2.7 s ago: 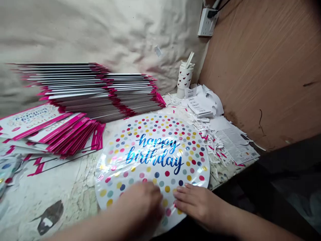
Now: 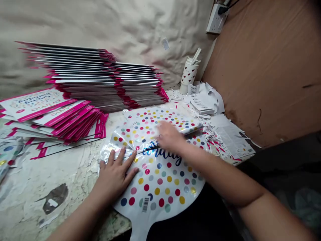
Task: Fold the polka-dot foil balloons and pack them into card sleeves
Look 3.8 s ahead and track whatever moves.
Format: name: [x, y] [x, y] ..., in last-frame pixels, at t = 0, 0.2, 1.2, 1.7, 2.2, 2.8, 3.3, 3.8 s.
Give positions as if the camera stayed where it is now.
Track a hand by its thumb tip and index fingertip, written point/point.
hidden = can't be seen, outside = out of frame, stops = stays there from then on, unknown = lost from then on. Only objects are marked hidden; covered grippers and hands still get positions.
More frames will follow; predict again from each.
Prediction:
polka-dot happy birthday foil balloon: [149, 134] [150, 134] [131, 135] [131, 134] [142, 102] [145, 183] [139, 174] [138, 171]
left hand: [135, 167]/[134, 152] [136, 168]/[132, 152] [161, 161]/[158, 154] [97, 160]/[95, 165] [121, 176]/[118, 157] [154, 163]/[163, 152] [158, 169]/[163, 154] [129, 198]/[131, 174]
right hand: [154, 141]/[157, 129] [159, 156]/[162, 138] [109, 173]/[101, 160] [119, 160]/[121, 153] [146, 110]/[144, 110] [168, 186]/[158, 187] [176, 175]/[173, 180] [164, 147]/[167, 155]

